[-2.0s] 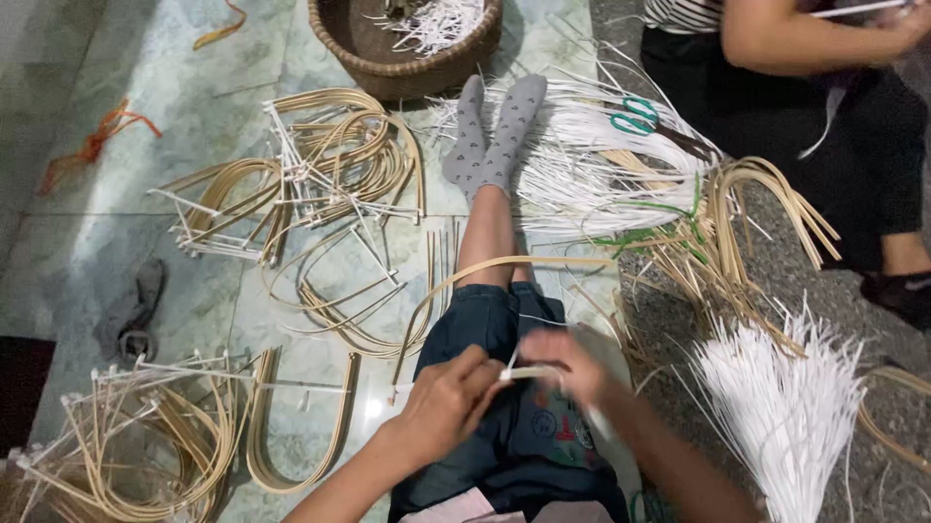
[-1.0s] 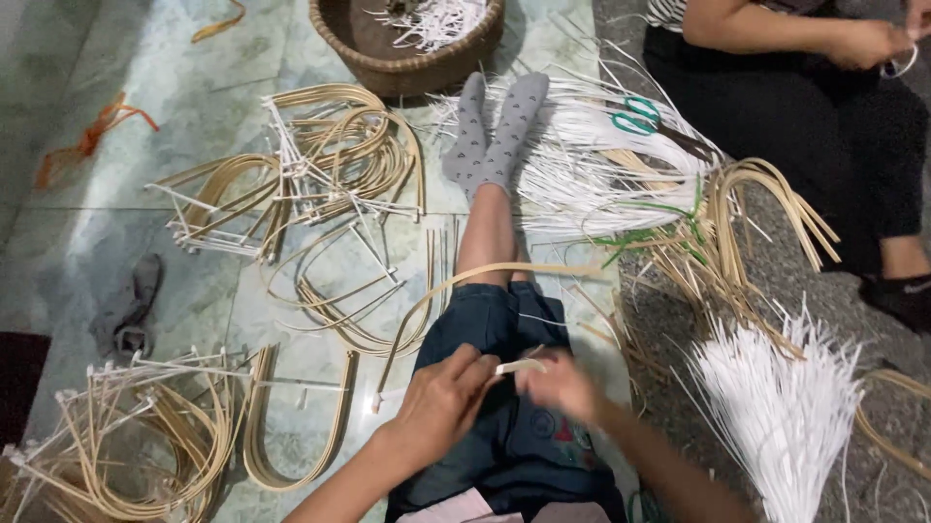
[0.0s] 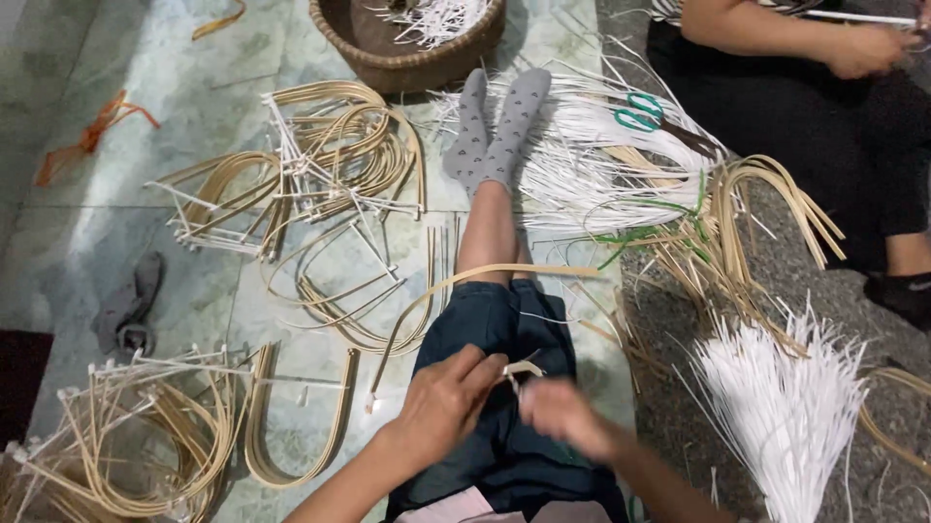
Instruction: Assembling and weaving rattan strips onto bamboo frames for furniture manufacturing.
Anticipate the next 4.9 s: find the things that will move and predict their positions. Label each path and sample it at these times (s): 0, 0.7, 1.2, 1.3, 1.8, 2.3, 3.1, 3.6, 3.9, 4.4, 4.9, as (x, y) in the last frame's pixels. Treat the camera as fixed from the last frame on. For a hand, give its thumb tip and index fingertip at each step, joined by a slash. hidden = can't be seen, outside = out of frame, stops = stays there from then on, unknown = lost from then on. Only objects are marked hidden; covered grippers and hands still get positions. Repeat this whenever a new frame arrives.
curved bamboo frame with white-wrapped crossbar: (433, 289) (434, 287) (435, 282) (434, 284) (444, 286) (448, 288) (417, 289) (421, 286) (423, 286) (435, 318) (433, 336)
white binding strip: (515, 384) (527, 379) (532, 353) (526, 369) (532, 388) (537, 394) (526, 428) (555, 378) (530, 427) (574, 416) (570, 423)
left hand: (493, 383)/(501, 359) (500, 394)/(512, 370) (522, 404)/(517, 391) (514, 398)/(515, 380) (521, 400)/(522, 384) (526, 403)/(526, 389) (497, 393)/(508, 378) (519, 439)/(529, 434) (496, 395)/(502, 386) (528, 387)/(543, 384) (598, 378)/(608, 390)
right hand: (533, 406)/(529, 411) (541, 391)/(522, 387) (547, 317)/(543, 335) (541, 364)/(529, 366) (546, 382)/(543, 389) (555, 394)/(547, 394) (547, 471)/(550, 485) (579, 330)/(578, 354) (552, 465)/(550, 481) (583, 409)/(570, 388) (615, 380)/(604, 359)

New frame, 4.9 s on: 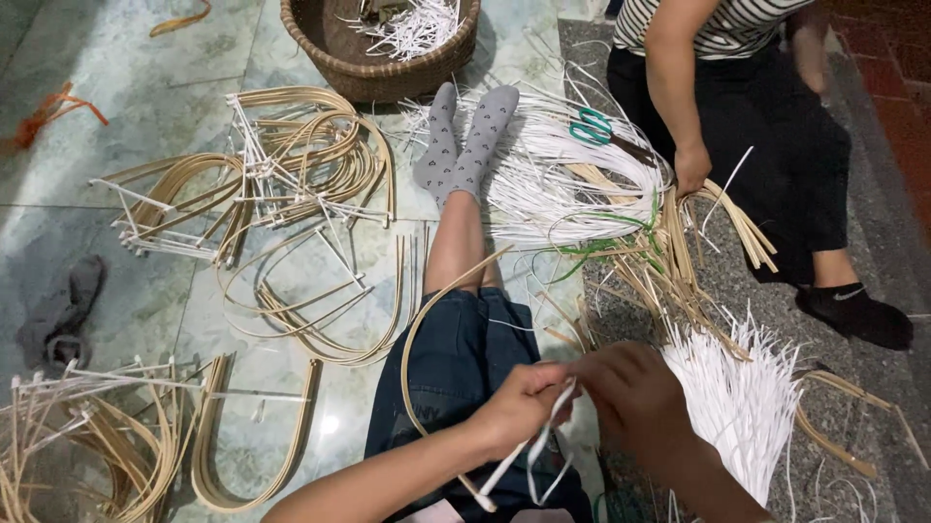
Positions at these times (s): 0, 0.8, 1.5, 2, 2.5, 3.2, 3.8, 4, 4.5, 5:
curved bamboo frame with white-wrapped crossbar: (407, 346) (337, 405) (302, 469) (293, 472) (294, 472) (290, 474) (294, 477) (292, 478) (288, 485) (286, 488)
white binding strip: (545, 433) (528, 454) (487, 421) (461, 406) (447, 391) (435, 418) (536, 418) (534, 428) (508, 474) (498, 488)
left hand: (570, 388)/(579, 399) (496, 351)/(507, 342) (494, 437)/(500, 428) (505, 466)/(496, 437) (503, 453)/(506, 438) (463, 473)/(496, 429) (467, 462)/(502, 432) (471, 453)/(496, 426) (464, 463)/(494, 425) (466, 459)/(492, 428)
right hand: (589, 390)/(579, 369) (537, 396)/(531, 393) (518, 414)/(515, 410) (499, 408)/(504, 409) (493, 411)/(498, 414) (490, 430)/(503, 428) (569, 399)/(572, 402) (605, 411)/(613, 419) (526, 496)/(516, 492) (533, 494)/(518, 487)

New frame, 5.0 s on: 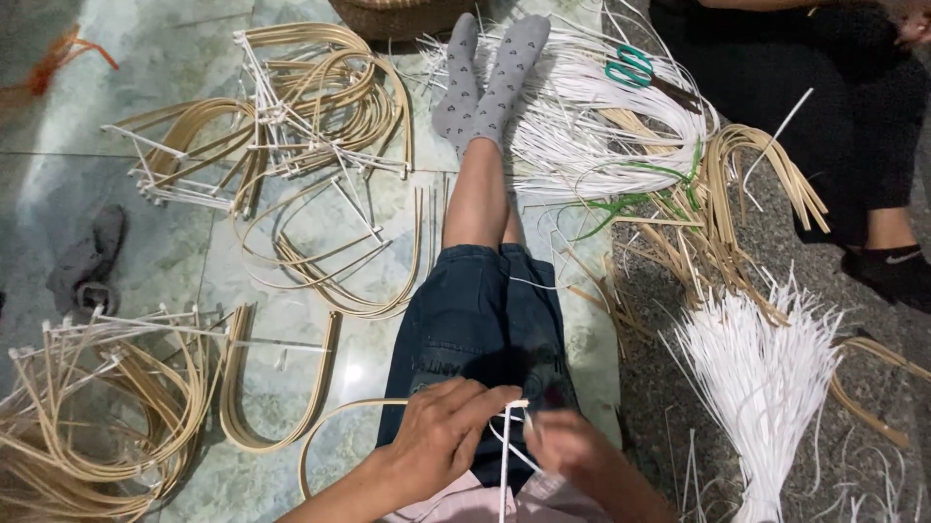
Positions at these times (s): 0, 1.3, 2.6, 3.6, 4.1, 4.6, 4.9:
curved bamboo frame with white-wrapped crossbar: (307, 440) (388, 423) (382, 414) (514, 424) (476, 460) (481, 440) (500, 458)
white binding strip: (515, 447) (510, 350) (540, 374) (518, 359) (466, 338) (471, 344) (475, 368)
left hand: (486, 418)/(513, 389) (496, 362)/(511, 344) (504, 354)/(519, 343) (512, 368)/(528, 356) (507, 347)/(523, 338) (506, 387)/(526, 371) (514, 404)/(534, 397)
right hand: (550, 454)/(535, 448) (526, 357)/(523, 349) (549, 346)/(546, 344) (529, 364)/(522, 348) (606, 350)/(580, 319) (558, 385)/(563, 401) (552, 349)/(532, 350)

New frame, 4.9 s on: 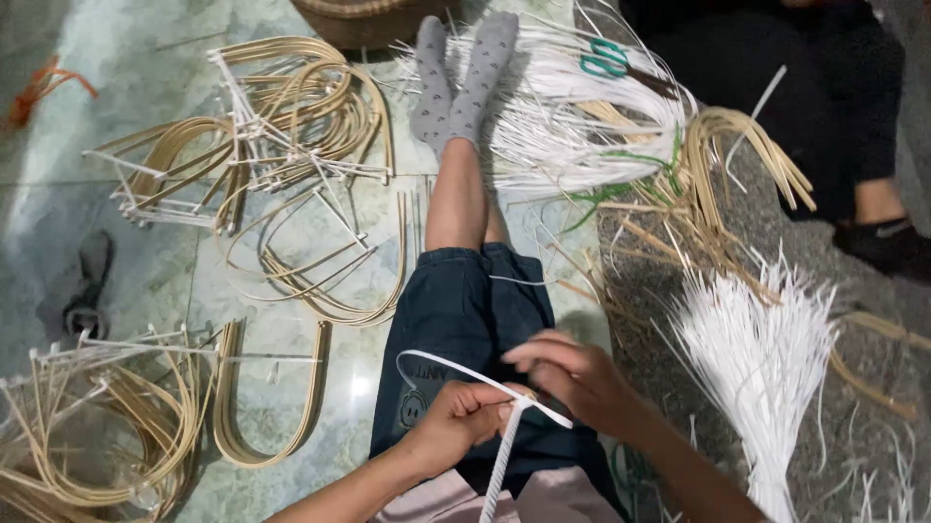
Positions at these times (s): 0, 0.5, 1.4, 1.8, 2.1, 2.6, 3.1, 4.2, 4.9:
curved bamboo frame with white-wrapped crossbar: (499, 465) (502, 487) (400, 253) (427, 230) (452, 219) (499, 244) (409, 235) hidden hidden
white binding strip: (473, 375) (382, 323) (394, 338) (441, 264) (448, 275) (531, 320) (546, 294) stops
green-handled scissors: (630, 470) (630, 470) (630, 470) (624, 437) (618, 448) (556, 416) (581, 412) (639, 473) (639, 473)
curved bare bamboo strip: hidden hidden hidden hidden hidden hidden hidden (349, 293) (322, 271)
left hand: (512, 410)/(532, 402) (518, 469)/(551, 457) (349, 257)/(354, 258) (431, 268)/(433, 245) (461, 298)/(468, 272) (519, 352)/(536, 346) (455, 313)/(475, 298) (344, 299)/(332, 298) (314, 284)/(304, 277)
right hand: (545, 354)/(526, 355) (444, 353)/(458, 356) (511, 424)/(522, 427) (617, 463)/(626, 447) (624, 478)/(640, 454) (560, 450)/(543, 407) (581, 396)/(562, 407) (640, 332)/(647, 330) (620, 294)/(624, 290)

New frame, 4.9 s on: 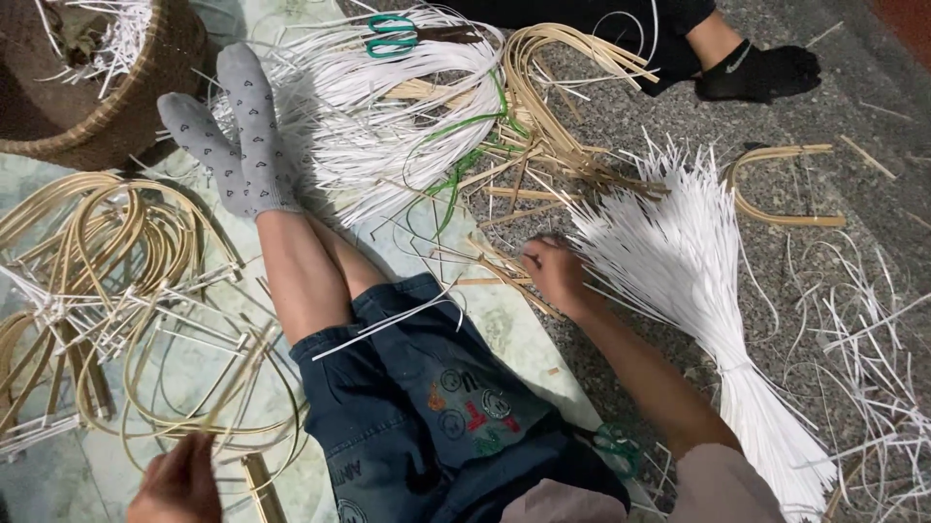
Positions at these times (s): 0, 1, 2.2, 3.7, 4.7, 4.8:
curved bare bamboo strip: (211, 421) (345, 440) (236, 438) (325, 389) (379, 369) (377, 370)
short bamboo stick: (495, 282) (517, 189) (372, 443) (396, 477) (434, 479) (432, 483)
left hand: (208, 442)/(196, 439) (413, 371)/(397, 342) (394, 419)/(382, 393) (468, 518)/(474, 499) outside outside
right hand: (525, 259)/(527, 252) (509, 242)/(509, 228) (455, 356)/(447, 361) (420, 398)/(398, 393) (424, 397)/(444, 411) (424, 398)/(445, 408)

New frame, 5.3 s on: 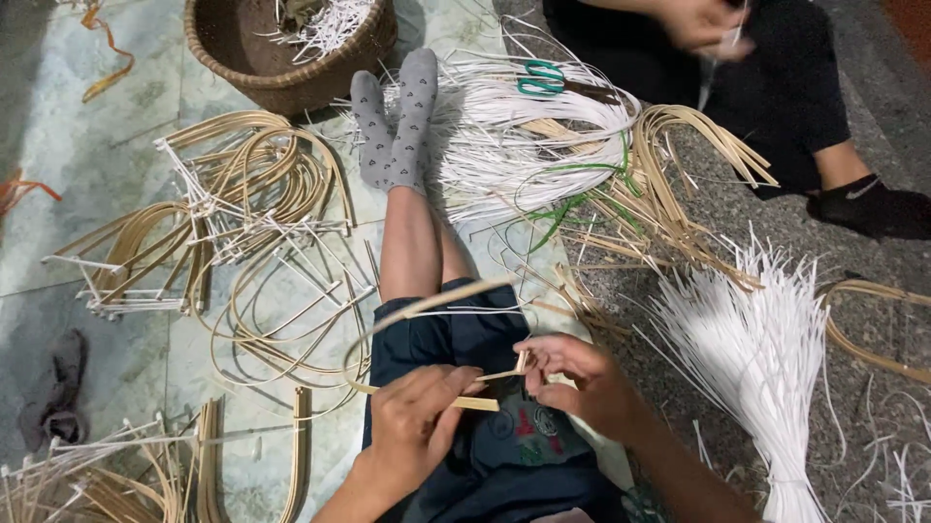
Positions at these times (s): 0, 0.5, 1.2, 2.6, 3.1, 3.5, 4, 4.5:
curved bare bamboo strip: (356, 343) (361, 343) (360, 359) (343, 325) (330, 320) (336, 316) (368, 339) (362, 405)
short bamboo stick: (498, 375) (504, 386) (448, 380) (432, 375) (436, 381) (441, 381) (469, 401) (473, 421)
left hand: (459, 403)/(472, 374) (467, 411)/(481, 394) (470, 393)/(475, 366) (464, 415)/(485, 396) (467, 418)/(492, 400) (472, 419)/(495, 401) (493, 416)/(488, 387) (468, 425)/(470, 420)
right hand: (535, 397)/(519, 351) (528, 387)/(544, 376) (518, 363)/(516, 354) (520, 398)/(507, 392) (520, 394)/(508, 394) (521, 418)/(515, 398) (510, 410)/(512, 399) (559, 426)/(552, 406)

